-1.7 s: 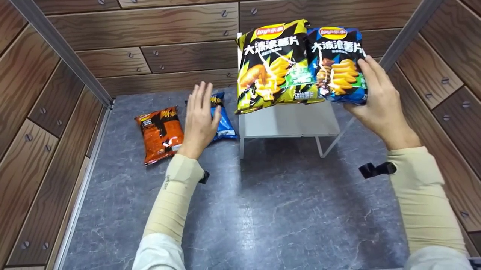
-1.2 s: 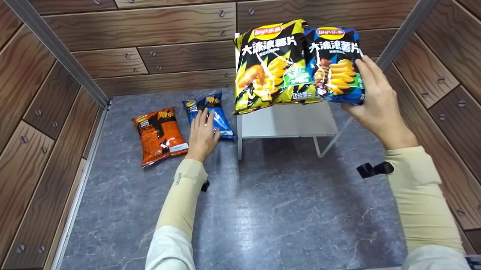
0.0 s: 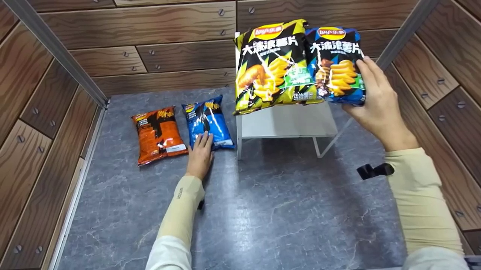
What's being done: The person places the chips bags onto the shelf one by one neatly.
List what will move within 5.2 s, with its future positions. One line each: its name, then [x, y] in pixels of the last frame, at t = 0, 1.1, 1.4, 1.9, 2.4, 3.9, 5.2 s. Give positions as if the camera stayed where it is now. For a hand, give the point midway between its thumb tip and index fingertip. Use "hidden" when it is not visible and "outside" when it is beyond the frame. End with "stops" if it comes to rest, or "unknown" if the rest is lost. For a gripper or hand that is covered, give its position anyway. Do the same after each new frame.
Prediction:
blue chips bag: [208, 124] [210, 147] [209, 147] [208, 146] [210, 130] [200, 151] [200, 152]
left hand: [221, 146] [222, 162] [234, 164] [224, 156] [212, 146] [223, 158] [222, 166]

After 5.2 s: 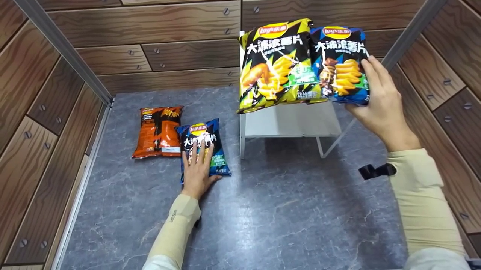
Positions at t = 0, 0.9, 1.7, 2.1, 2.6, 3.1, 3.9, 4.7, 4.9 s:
blue chips bag: [203, 150] [203, 150] [207, 151] [205, 159] [206, 169] [226, 169] [252, 174] [286, 152] [289, 143]
left hand: [225, 164] [214, 159] [209, 162] [204, 168] [203, 178] [222, 179] [249, 181] [277, 160] [282, 151]

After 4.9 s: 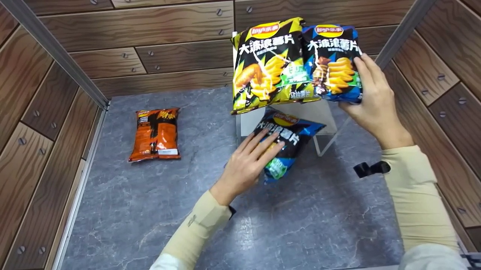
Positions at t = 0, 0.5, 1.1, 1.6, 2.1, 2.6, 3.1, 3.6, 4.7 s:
blue chips bag: [284, 143] [286, 125] [296, 118] [306, 110] stops
left hand: [277, 151] [290, 133] [306, 135] [313, 126] [313, 126] [314, 127] [308, 132] [292, 147] [223, 158]

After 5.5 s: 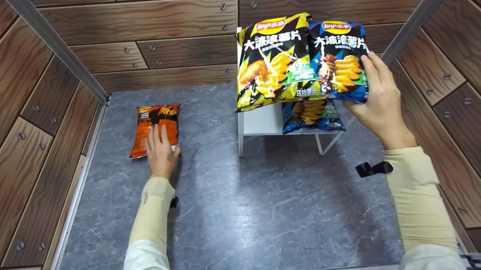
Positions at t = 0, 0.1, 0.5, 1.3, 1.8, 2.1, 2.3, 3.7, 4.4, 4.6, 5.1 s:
orange chips bag: [156, 130] [156, 130] [157, 131] [167, 132] [178, 133] [182, 134] [186, 132] [198, 142] [197, 142] [194, 142] [192, 142]
left hand: [181, 139] [179, 138] [177, 144] [188, 147] [186, 147] [188, 146] [189, 144] [189, 155] [224, 147] [226, 154] [217, 157]

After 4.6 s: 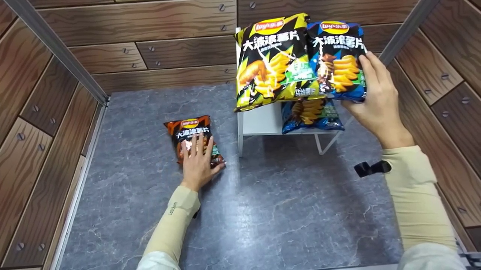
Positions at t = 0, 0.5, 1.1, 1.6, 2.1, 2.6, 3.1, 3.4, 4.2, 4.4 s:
orange chips bag: [194, 142] [192, 142] [192, 141] [190, 141] [194, 143] [195, 147] [194, 158] [199, 160] [236, 163] [245, 165]
left hand: [226, 154] [217, 157] [211, 155] [206, 152] [204, 154] [198, 157] [190, 167] [192, 170] [223, 174] [232, 173]

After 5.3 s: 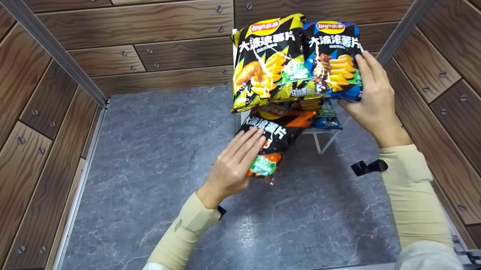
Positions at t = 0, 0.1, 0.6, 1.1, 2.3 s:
orange chips bag: [271, 139] [272, 135] [264, 123] [265, 112] [270, 111]
left hand: [259, 151] [260, 147] [268, 128] [271, 115] [280, 124]

